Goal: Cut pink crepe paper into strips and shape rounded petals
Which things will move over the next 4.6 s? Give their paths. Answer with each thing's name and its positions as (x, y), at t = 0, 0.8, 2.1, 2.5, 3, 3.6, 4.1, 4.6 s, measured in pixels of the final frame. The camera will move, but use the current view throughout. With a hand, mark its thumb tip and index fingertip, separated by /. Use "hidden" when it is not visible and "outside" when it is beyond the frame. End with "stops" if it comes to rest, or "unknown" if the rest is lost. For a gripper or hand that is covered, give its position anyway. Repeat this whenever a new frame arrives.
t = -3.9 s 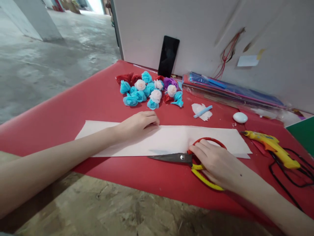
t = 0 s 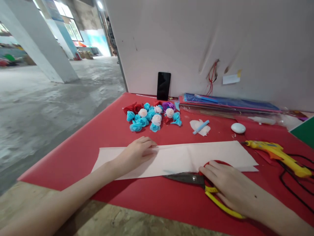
scissors with red and yellow handles: (202, 180) (200, 184) (183, 177) (184, 178) (184, 180) (175, 176) (178, 180) (177, 180)
pale pink crepe paper strip: (173, 159) (170, 158) (170, 156) (171, 155) (171, 156) (172, 155) (172, 155) (165, 157)
pale pink crepe paper sheet: (173, 161) (170, 161) (170, 161) (171, 160) (171, 161) (172, 159) (172, 160) (165, 161)
left hand: (154, 151)/(156, 154) (153, 147)/(153, 150) (152, 147)/(154, 149) (152, 147)/(153, 149) (152, 147)/(153, 149) (152, 147)/(153, 149) (153, 147)/(154, 149) (145, 150)/(144, 151)
right hand: (217, 185)/(202, 176) (216, 184)/(198, 173) (190, 178)/(183, 169) (191, 171)/(186, 171) (194, 178)/(184, 173) (184, 178)/(175, 170) (186, 173)/(182, 177) (186, 178)/(178, 176)

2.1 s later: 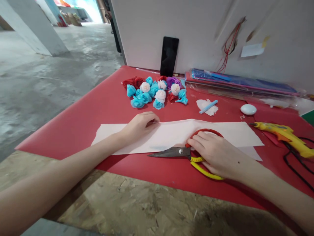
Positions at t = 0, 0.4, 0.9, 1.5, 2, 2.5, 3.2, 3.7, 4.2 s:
scissors with red and yellow handles: (188, 153) (189, 154) (188, 156) (179, 153) (182, 156) (181, 156) (188, 164) (203, 170) (196, 166)
pale pink crepe paper strip: (173, 135) (174, 134) (174, 134) (175, 133) (175, 134) (168, 135) (172, 141) (181, 144) (179, 142)
pale pink crepe paper sheet: (173, 139) (174, 138) (174, 139) (175, 138) (175, 139) (168, 139) (172, 145) (180, 148) (179, 146)
left hand: (156, 124)/(157, 126) (156, 124)/(157, 126) (156, 123)/(157, 126) (156, 124)/(157, 126) (157, 124)/(158, 126) (149, 126)/(147, 127) (155, 128)/(152, 131) (164, 130)/(163, 134) (162, 131)/(162, 134)
right hand: (195, 154)/(188, 147) (197, 148)/(190, 149) (199, 155)/(189, 150) (189, 154)/(180, 147) (192, 150)/(187, 153) (191, 155)/(183, 152) (201, 166)/(190, 158) (218, 174)/(204, 165) (208, 168)/(195, 158)

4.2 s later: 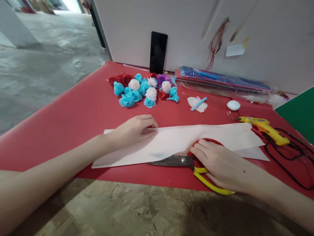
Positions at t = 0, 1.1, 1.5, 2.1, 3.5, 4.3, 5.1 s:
scissors with red and yellow handles: (191, 162) (192, 163) (187, 163) (186, 163) (180, 164) (174, 165) (172, 167)
right hand: (201, 163)/(189, 154) (200, 155)/(194, 158) (197, 161)/(188, 157) (195, 156)/(190, 159) (187, 167)/(179, 157) (178, 165)/(171, 157) (178, 177)/(171, 159)

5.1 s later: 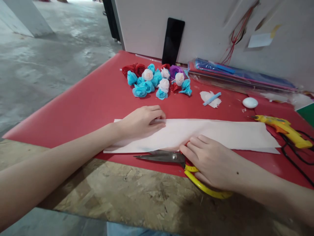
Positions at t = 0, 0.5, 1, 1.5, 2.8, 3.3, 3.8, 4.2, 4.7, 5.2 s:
scissors with red and yellow handles: (183, 159) (175, 156) (176, 158) (169, 157) (171, 160) (161, 157) (161, 158) (163, 160) (157, 158) (152, 157)
pale pink crepe paper sheet: (184, 134) (184, 131) (185, 132) (185, 129) (185, 132) (185, 127) stops
right hand: (187, 169)/(181, 151) (180, 166)/(172, 148) (182, 164)/(176, 151) (174, 167)/(168, 150) (178, 164)/(170, 151) (169, 159)/(162, 149) (169, 159)/(162, 148) (172, 159)/(164, 151) (165, 161)/(160, 152) (160, 157)/(155, 149)

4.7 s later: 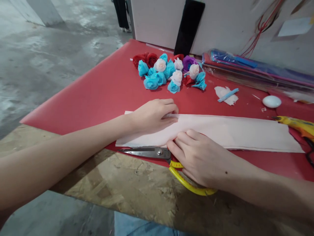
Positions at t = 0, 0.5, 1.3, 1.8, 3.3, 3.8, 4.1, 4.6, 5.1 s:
scissors with red and yellow handles: (168, 154) (163, 153) (164, 156) (158, 152) (159, 166) (248, 128) (243, 113) (217, 109) (218, 107)
pale pink crepe paper strip: (199, 125) (200, 123) (199, 126) (200, 125) (202, 126) (197, 134) (200, 139) (204, 140) (212, 142)
pale pink crepe paper sheet: (199, 126) (200, 124) (199, 127) (200, 126) (204, 127) (189, 138) (187, 141) stops
left hand: (176, 118)/(175, 118) (176, 118)/(175, 118) (176, 118)/(175, 118) (176, 118)/(175, 118) (176, 118)/(176, 118) (178, 118)/(175, 120) (173, 117)/(173, 120) (187, 121)/(181, 121) (204, 123)/(199, 126)
right hand: (177, 158)/(171, 148) (172, 153)/(166, 144) (172, 158)/(166, 147) (168, 155)/(164, 144) (171, 157)/(161, 152) (253, 129)/(244, 124) (246, 116)/(239, 108) (219, 110)/(216, 104) (214, 111)/(210, 109)

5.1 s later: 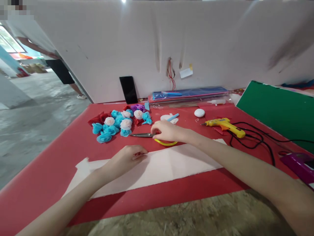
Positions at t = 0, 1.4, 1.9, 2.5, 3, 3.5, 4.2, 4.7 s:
pale pink crepe paper strip: (157, 166) (143, 152) (148, 125) (140, 109) (144, 132) (141, 151) (143, 147) (137, 140)
left hand: (144, 154)/(146, 156) (88, 132)/(86, 132) (129, 131)/(126, 109) (121, 92)/(119, 98) (110, 124)/(109, 118) (118, 149)/(117, 148) (113, 155)/(111, 152) (108, 152)/(100, 156)
right hand: (152, 141)/(152, 139) (176, 156)/(191, 164) (141, 103)/(142, 124) (157, 121)/(147, 91) (171, 123)/(172, 127) (165, 149)/(164, 151) (172, 137)/(171, 138) (176, 128)/(176, 128)

